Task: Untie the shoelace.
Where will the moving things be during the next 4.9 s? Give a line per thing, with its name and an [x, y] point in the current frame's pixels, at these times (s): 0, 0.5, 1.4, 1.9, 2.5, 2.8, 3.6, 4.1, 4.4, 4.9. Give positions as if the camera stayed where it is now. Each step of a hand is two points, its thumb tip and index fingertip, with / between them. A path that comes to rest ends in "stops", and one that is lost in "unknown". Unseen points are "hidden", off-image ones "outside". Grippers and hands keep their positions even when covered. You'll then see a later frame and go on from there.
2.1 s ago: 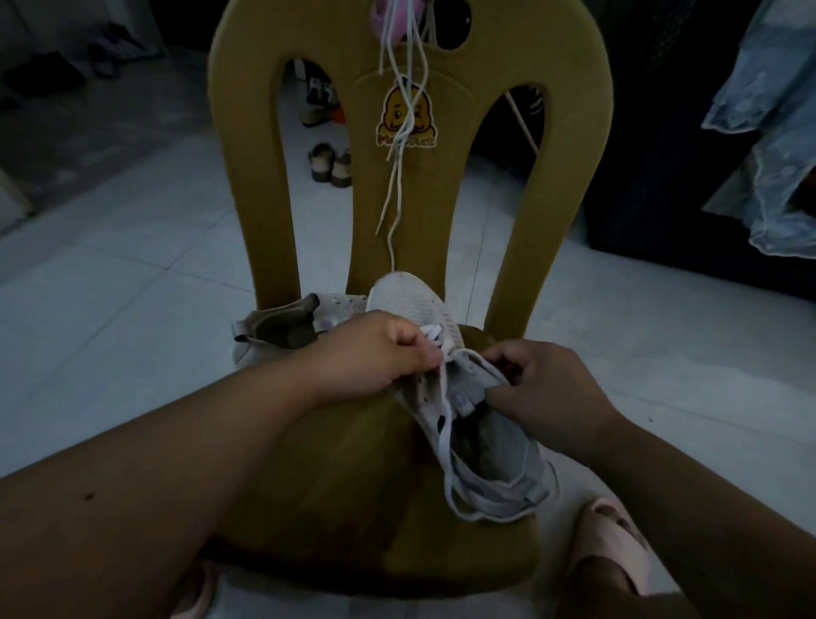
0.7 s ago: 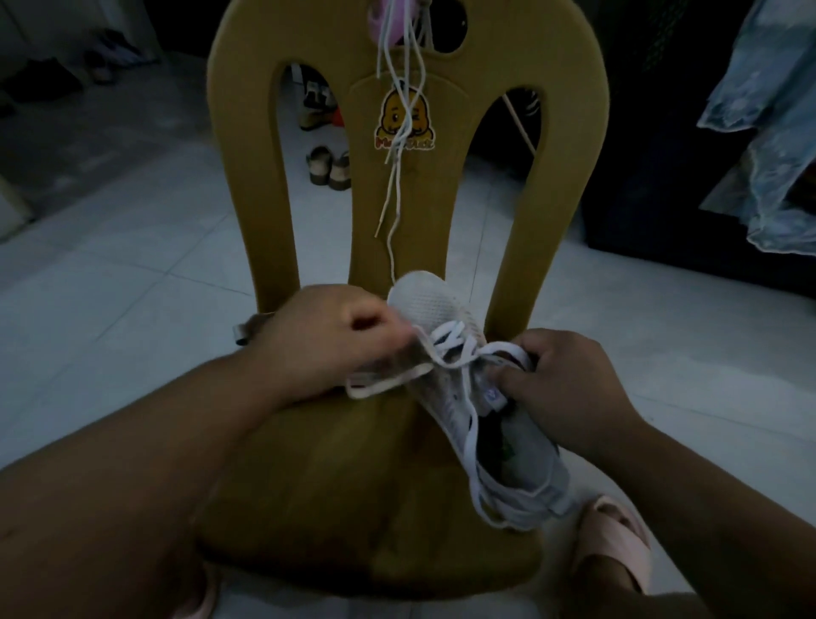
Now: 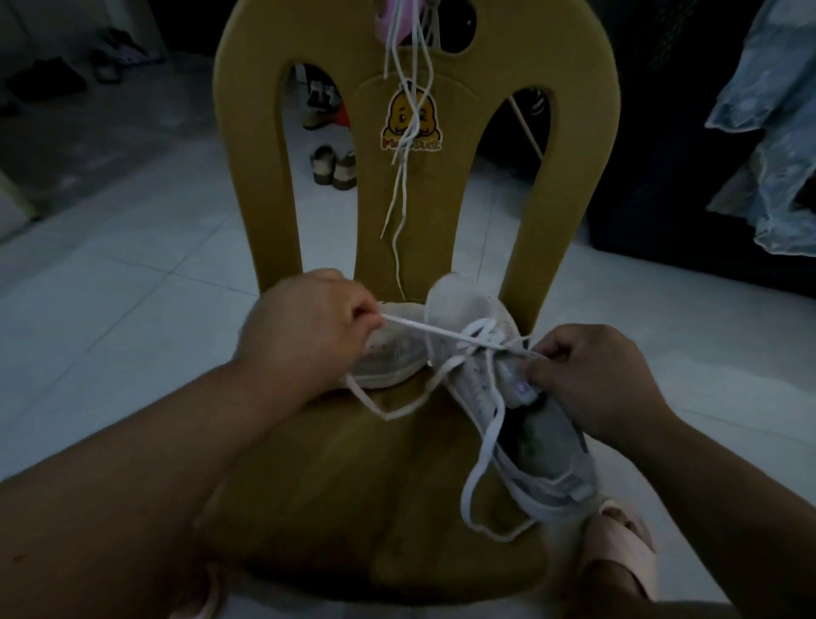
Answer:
white knit sneaker: [504, 396] [476, 417] [449, 395] [433, 389] [446, 394] [445, 399] [428, 419] [415, 426] [427, 397] [425, 428]
flat white shoelace: [469, 351] [454, 392] [448, 351] [463, 343] [445, 336] [453, 342] [443, 352] [447, 361] [464, 335] [450, 355]
left hand: [385, 306]/[383, 302] [464, 338]/[477, 332] [440, 374]/[423, 402] [421, 360]/[402, 396] [439, 365]/[409, 397] [442, 371]/[419, 398] [446, 354]/[442, 358] [435, 352]/[431, 358] [416, 336]/[413, 350] [441, 348]/[440, 360]
right hand: [517, 354]/[532, 374] [468, 360]/[485, 379] [462, 366]/[472, 355] [496, 340]/[513, 395] [447, 336]/[448, 308] [459, 340]/[457, 342] [442, 365]/[448, 364] [424, 365]/[439, 371] [526, 302]/[520, 316] [441, 349]/[438, 357]

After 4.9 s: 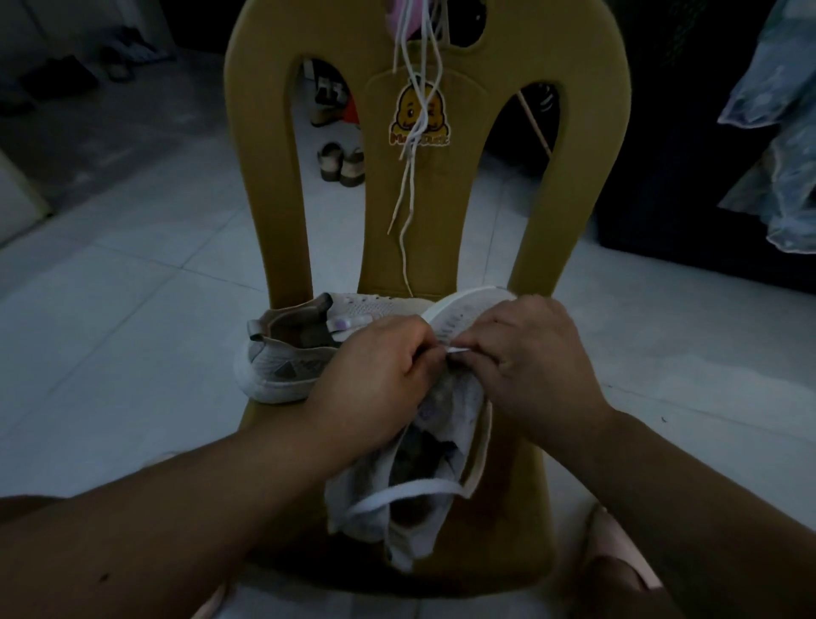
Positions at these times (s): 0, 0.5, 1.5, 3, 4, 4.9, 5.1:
white knit sneaker: [431, 421] [434, 418] [437, 410] [440, 382] [451, 416] [453, 397] [455, 398]
flat white shoelace: [456, 350] [459, 352] [467, 465] [454, 370] [486, 372] [446, 341] [466, 356]
left hand: [448, 342]/[447, 354] [450, 339]/[445, 349] [451, 327]/[448, 340] [423, 319]/[432, 336] [499, 361]/[476, 358] [383, 280]/[403, 254] [458, 337]/[451, 317]
right hand: [448, 343]/[444, 351] [436, 354]/[425, 329] [447, 324]/[435, 327] [466, 337]/[465, 336] [487, 325]/[486, 320] [503, 351]/[493, 345] [504, 357]/[490, 348]

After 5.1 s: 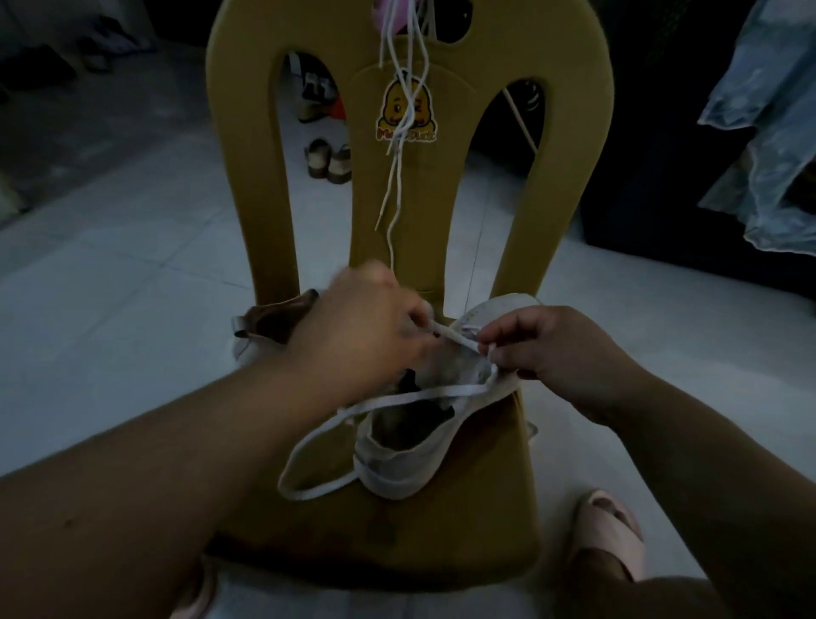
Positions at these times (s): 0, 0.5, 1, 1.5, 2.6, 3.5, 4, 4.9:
white knit sneaker: [442, 393] [461, 402] [424, 444] [429, 426] [425, 413] [438, 426] [434, 434] [438, 434]
flat white shoelace: [453, 351] [459, 351] [448, 385] [455, 379] [453, 355] [472, 377] [473, 385] [489, 377]
left hand: [445, 332]/[438, 313] [468, 390]/[477, 373] [438, 434]/[452, 418] [438, 427]/[448, 409] [437, 414]/[434, 401] [433, 419]/[444, 402] [425, 429]/[441, 410] [425, 437]/[440, 423]
right hand: [490, 352]/[476, 343] [491, 322]/[463, 319] [464, 418]/[438, 397] [490, 339]/[482, 337] [469, 350]/[466, 364] [481, 371]/[477, 374] [477, 337]/[481, 355] [514, 306]/[509, 320]

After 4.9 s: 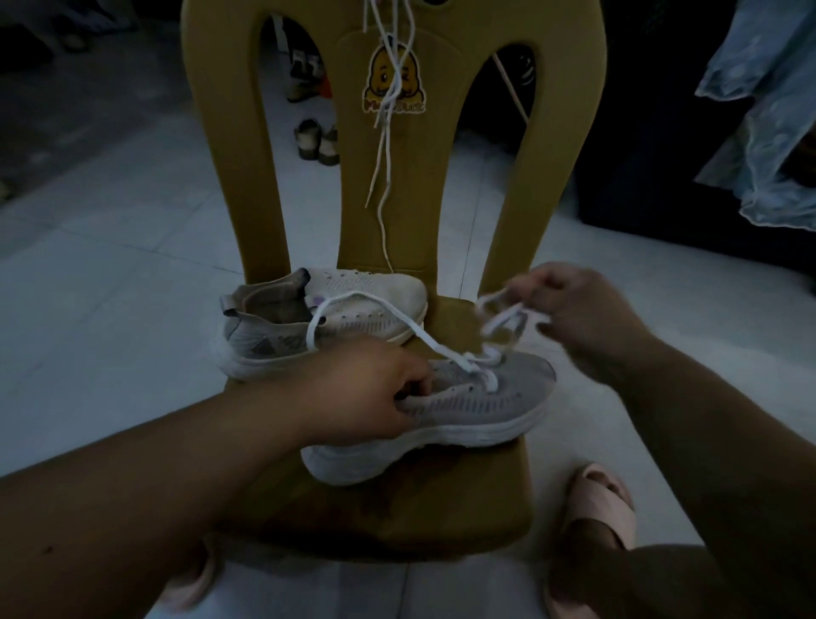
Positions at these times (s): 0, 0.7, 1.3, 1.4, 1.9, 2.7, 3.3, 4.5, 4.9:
white knit sneaker: [431, 408] [426, 427] [427, 310] [409, 281] [432, 298] [402, 270] [428, 295] [420, 306] [425, 317]
flat white shoelace: [482, 351] [463, 381] [447, 259] [425, 227] [459, 245] [443, 275] [443, 286] [453, 269] [437, 291]
left hand: [418, 411]/[434, 397] [450, 383]/[429, 377] [414, 265]/[406, 292] [393, 236]/[384, 261] [422, 272]/[392, 290] [383, 235]/[362, 263] [426, 269]/[400, 286] [413, 273]/[397, 287] [419, 284]/[400, 306]
right hand: [506, 280]/[502, 295] [476, 373]/[494, 387] [493, 310]/[466, 287] [501, 324]/[476, 335] [482, 247]/[485, 233] [520, 306]/[514, 311] [426, 262]/[444, 272] [572, 187]/[559, 192] [467, 271]/[462, 245]

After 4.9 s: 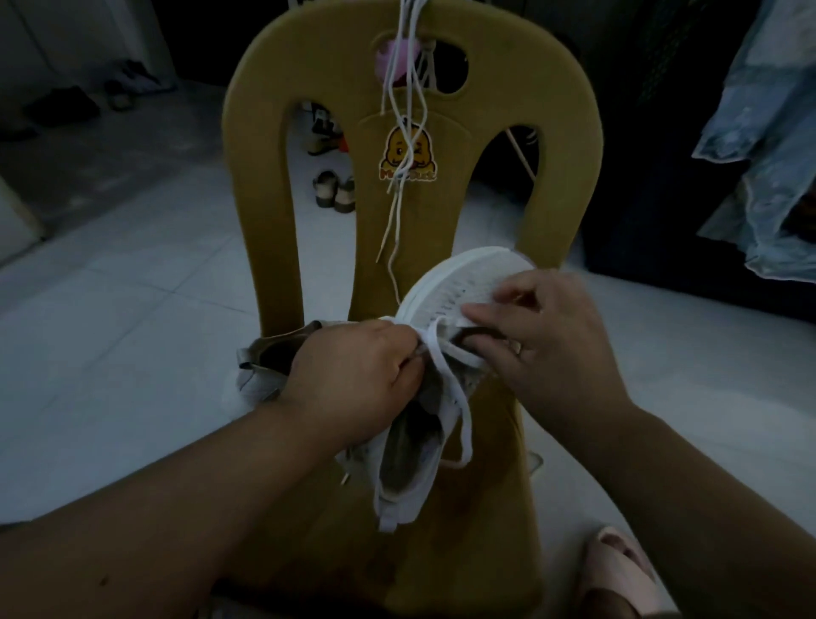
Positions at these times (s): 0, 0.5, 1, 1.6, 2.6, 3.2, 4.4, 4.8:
white knit sneaker: [433, 376] [425, 386] [425, 390] [427, 393] [435, 378] [411, 388] [434, 397] [414, 424]
flat white shoelace: [446, 351] [456, 349] [462, 348] [460, 357] [482, 342] [466, 354] [483, 369] [594, 321]
left hand: [429, 345]/[410, 364] [408, 354]/[399, 365] [415, 351]/[397, 371] [423, 353]/[406, 374] [426, 351]/[408, 371] [403, 351]/[387, 383] [429, 365]/[416, 388] [411, 380]/[392, 410]
right hand: [475, 334]/[471, 306] [530, 302]/[535, 275] [549, 276]/[537, 281] [475, 326]/[470, 323] [529, 306]/[515, 329] [465, 349]/[475, 352] [489, 329]/[488, 362] [632, 266]/[629, 288]

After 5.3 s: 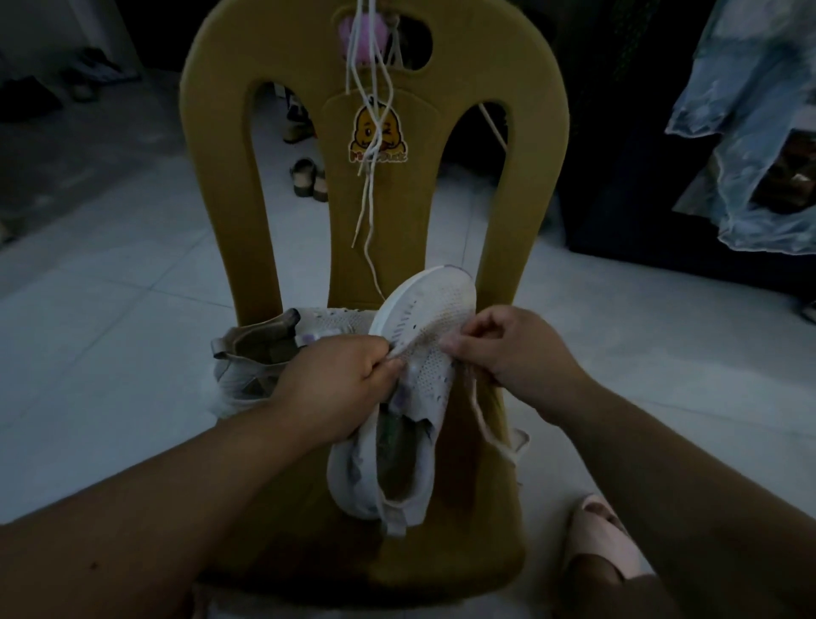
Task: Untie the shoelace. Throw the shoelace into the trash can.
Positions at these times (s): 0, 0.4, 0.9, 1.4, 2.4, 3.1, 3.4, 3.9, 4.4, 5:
white knit sneaker: [405, 396] [419, 395] [399, 410] [386, 417] [383, 361] stops
flat white shoelace: [485, 415] [482, 353] [523, 342] [520, 404] outside [612, 436] [592, 369] [563, 322] [564, 320] [664, 307]
flat white shoelace: [517, 445] [517, 445] [517, 445] [517, 445] [517, 445] [517, 445] [517, 445] [517, 445] [517, 429] [813, 392]
left hand: [402, 350]/[389, 375] [409, 358]/[390, 387] [398, 369]/[378, 390] [388, 374]/[380, 375] [576, 455]/[609, 483] [631, 359]/[667, 369] [608, 312]/[624, 326] [572, 313]/[578, 329] [569, 315]/[576, 331] [675, 214]/[702, 234]
right hand: [436, 337]/[454, 338] [460, 301]/[460, 311] [509, 282]/[499, 298] [476, 324]/[481, 335] unknown

